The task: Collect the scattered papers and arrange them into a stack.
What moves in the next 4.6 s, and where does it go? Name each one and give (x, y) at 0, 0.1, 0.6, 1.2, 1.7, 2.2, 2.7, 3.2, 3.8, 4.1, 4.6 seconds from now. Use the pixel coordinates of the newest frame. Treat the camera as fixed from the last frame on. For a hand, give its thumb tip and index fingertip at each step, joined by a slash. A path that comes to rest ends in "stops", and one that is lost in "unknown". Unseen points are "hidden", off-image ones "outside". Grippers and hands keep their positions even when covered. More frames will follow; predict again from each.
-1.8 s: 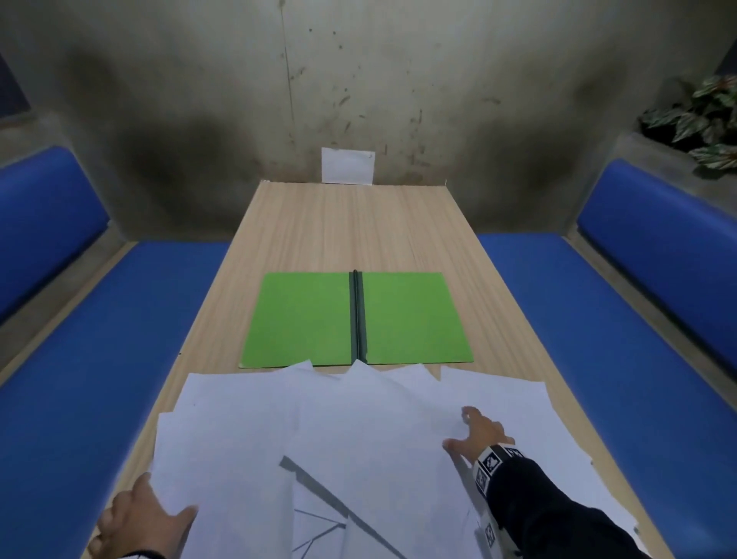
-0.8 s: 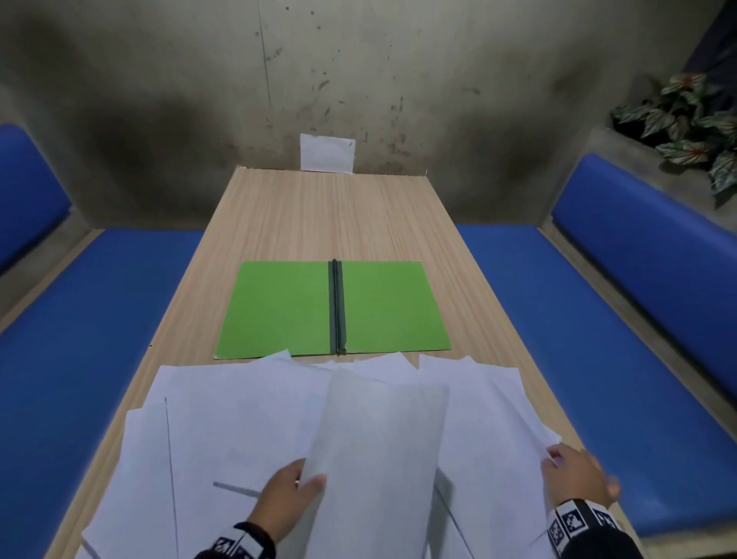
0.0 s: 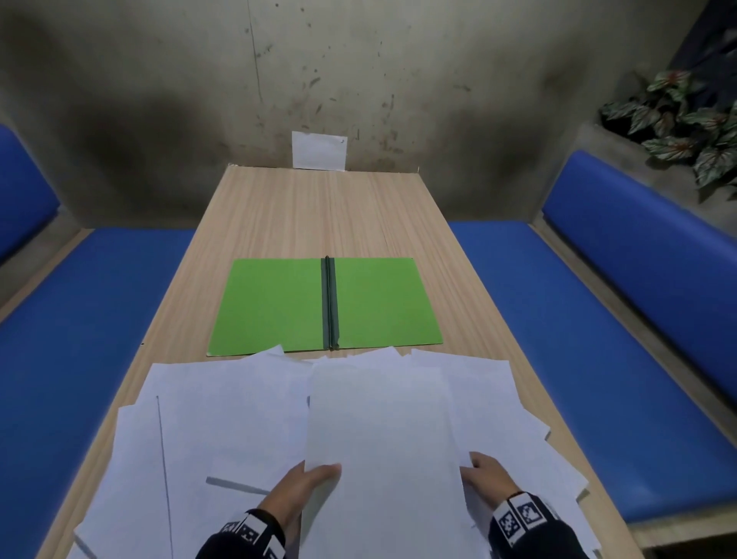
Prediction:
stack of white papers: (383, 467) (378, 468) (352, 438) (312, 448) (322, 450) (312, 435) (293, 451) (312, 453) (331, 379) (319, 420) (318, 405)
left hand: (345, 470)/(344, 462) (339, 469)/(342, 459) (312, 441)/(268, 390) (265, 456)/(254, 468) (270, 458)/(256, 462) (254, 443)/(188, 446) (231, 435)/(235, 439) (275, 472)/(242, 438) (263, 414)/(258, 400) (281, 431)/(271, 387) (276, 442)/(280, 443)
right hand: (444, 478)/(452, 477) (417, 476)/(434, 468) (394, 445)/(400, 436) (361, 430)/(364, 419) (401, 465)/(396, 459) (436, 431)/(434, 430) (441, 388)/(443, 382) (353, 440)/(358, 435) (391, 396)/(391, 369) (375, 407)/(378, 371) (346, 428)/(346, 403)

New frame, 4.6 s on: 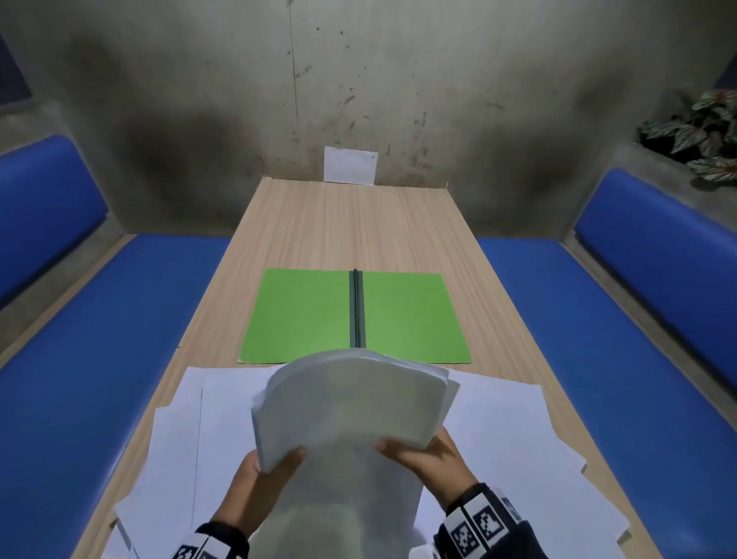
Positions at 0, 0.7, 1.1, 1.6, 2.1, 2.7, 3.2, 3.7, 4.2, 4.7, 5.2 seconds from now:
stack of white papers: (349, 421) (271, 472) (278, 483) (261, 483) (306, 478) (290, 472) (277, 481) (327, 477) (335, 449) (331, 385) (362, 443)
white paper sheets: hidden (499, 477) (473, 424) (416, 449) (395, 453) (418, 449) (449, 362) hidden hidden hidden hidden
left hand: (306, 455)/(311, 457) (224, 485)/(207, 484) (232, 504)/(204, 496) (212, 486)/(188, 472) (256, 470)/(252, 476) (237, 471)/(235, 455) (246, 498)/(238, 480) (288, 494)/(273, 480) (279, 493)/(273, 476) (285, 468)/(272, 445) (297, 445)/(278, 449)
right hand: (378, 446)/(378, 421) (538, 504)/(576, 512) (534, 427)/(525, 424) (452, 456)/(441, 451) (397, 485)/(411, 475) (437, 478)/(437, 466) (487, 405)/(493, 394) (387, 477)/(404, 468) (389, 473)/(400, 449) (417, 426)/(416, 403) (461, 409)/(432, 384)

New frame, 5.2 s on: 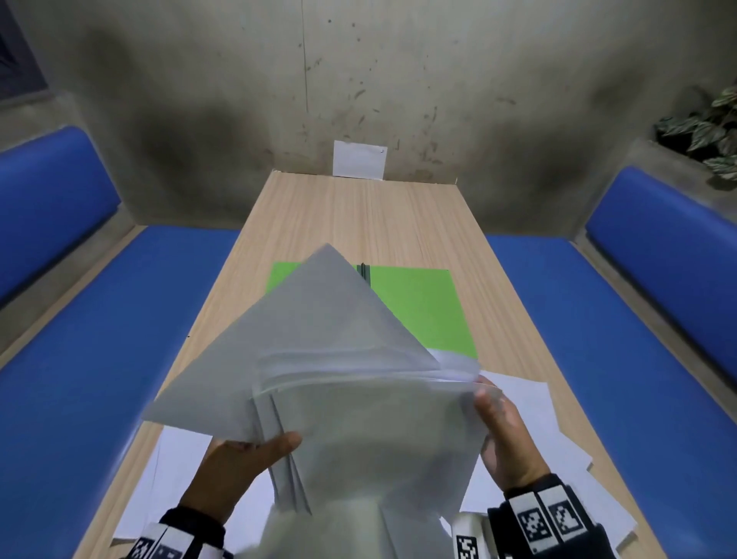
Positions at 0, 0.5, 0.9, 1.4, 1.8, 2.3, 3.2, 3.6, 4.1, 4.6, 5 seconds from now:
stack of white papers: (368, 432) (377, 432) (368, 431) (368, 428) (369, 427) (259, 438) (281, 469) (287, 469) (291, 465) (311, 466) (279, 462)
bunch of white paper sheets: hidden hidden hidden hidden hidden (444, 493) (488, 472) (440, 470) (412, 467) stops
left hand: (304, 433)/(286, 436) (332, 469)/(324, 416) (323, 469)/(312, 410) (336, 429)/(326, 414) (331, 467)/(324, 453) (216, 453)/(203, 453) (234, 484)/(207, 459) (260, 448)/(234, 393) (265, 467)/(254, 399) (296, 488)/(300, 443) (249, 444)/(231, 410)
right hand: (468, 401)/(439, 376) (430, 446)/(422, 402) (412, 437)/(413, 407) (445, 354)/(439, 384) (397, 438)/(403, 430) (488, 472)/(513, 456) (550, 473)/(556, 450) (492, 488)/(491, 489) (455, 491)/(455, 489) (445, 487)/(451, 489) (444, 486)/(452, 488)

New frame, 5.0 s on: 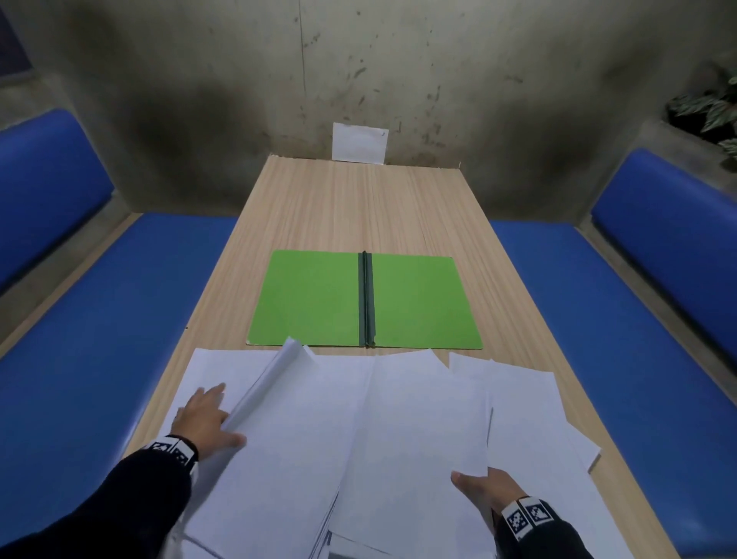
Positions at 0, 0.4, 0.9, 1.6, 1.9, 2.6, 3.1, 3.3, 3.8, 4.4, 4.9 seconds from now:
stack of white papers: (282, 455) (292, 456) (284, 437) (282, 403) (292, 412) (298, 405) (287, 383) (305, 353) (320, 379) (303, 398) (293, 442)
bunch of white paper sheets: (415, 455) (413, 457) (423, 461) (524, 436) (555, 417) (445, 475) (493, 434) (387, 443) (374, 464) (399, 464) (513, 329)
left hand: (251, 438)/(232, 403) (262, 451)/(265, 398) (239, 412)/(255, 377) (241, 419)/(234, 412) (246, 422)/(242, 416) (242, 408)/(248, 399) (239, 391)/(240, 383) (267, 398)/(270, 389) (283, 420)/(278, 408) (265, 421)/(265, 417) (245, 450)/(244, 434)
right hand: (449, 478)/(457, 479) (452, 480)/(458, 479) (476, 474)/(470, 462) (561, 470)/(568, 459) (568, 446)/(576, 442) (488, 496)/(490, 483) (505, 445)/(497, 425) (438, 435)/(435, 417) (435, 438)/(443, 446) (471, 427)/(452, 441) (553, 355)/(559, 362)

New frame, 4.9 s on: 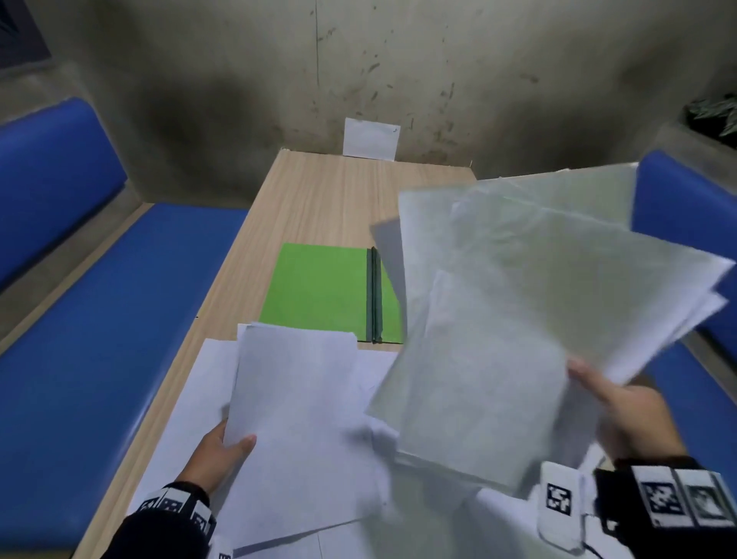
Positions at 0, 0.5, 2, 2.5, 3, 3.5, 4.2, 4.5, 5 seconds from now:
stack of white papers: (299, 432) (329, 449) (351, 410) (356, 432) (348, 405) (350, 372) (359, 414) (356, 408) (358, 418)
left hand: (253, 438)/(252, 423) (267, 417)/(254, 416) (302, 401)/(296, 379) (299, 420)/(291, 394) (280, 371)/(282, 347) (267, 346)/(261, 324) (291, 339)/(301, 349) (255, 333)/(259, 321) (298, 437)/(310, 410)
right hand: (563, 355)/(569, 363) (395, 452)/(393, 444) (404, 396)/(407, 366) (415, 391)/(438, 324) (421, 355)/(425, 394) (403, 371)/(411, 350) (424, 338)/(415, 351) (421, 361)/(429, 353) (398, 411)/(404, 391)

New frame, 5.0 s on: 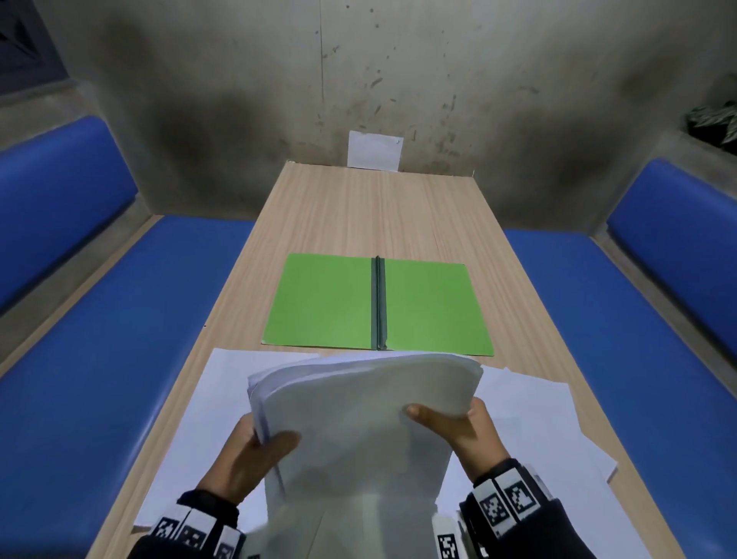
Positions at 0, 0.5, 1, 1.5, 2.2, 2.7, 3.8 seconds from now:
stack of white papers: (363, 424) (356, 431) (287, 403) (304, 455) (355, 449) (312, 461) (309, 459)
white paper sheet: hidden hidden (431, 487) (444, 466) (442, 391) hidden hidden
white paper sheets: hidden hidden (543, 402) (543, 402) (543, 402) (508, 464) (482, 446)
left hand: (305, 442)/(316, 416) (331, 456)/(314, 420) (243, 409)/(240, 416) (267, 455)/(260, 452) (314, 442)/(309, 441) (269, 467)/(234, 442) (271, 464)/(264, 449)
right hand: (403, 417)/(408, 398) (396, 438)/(396, 413) (453, 460)/(451, 415) (492, 424)/(492, 422) (470, 374)/(459, 373) (577, 494)/(568, 488) (528, 488)/(543, 497)

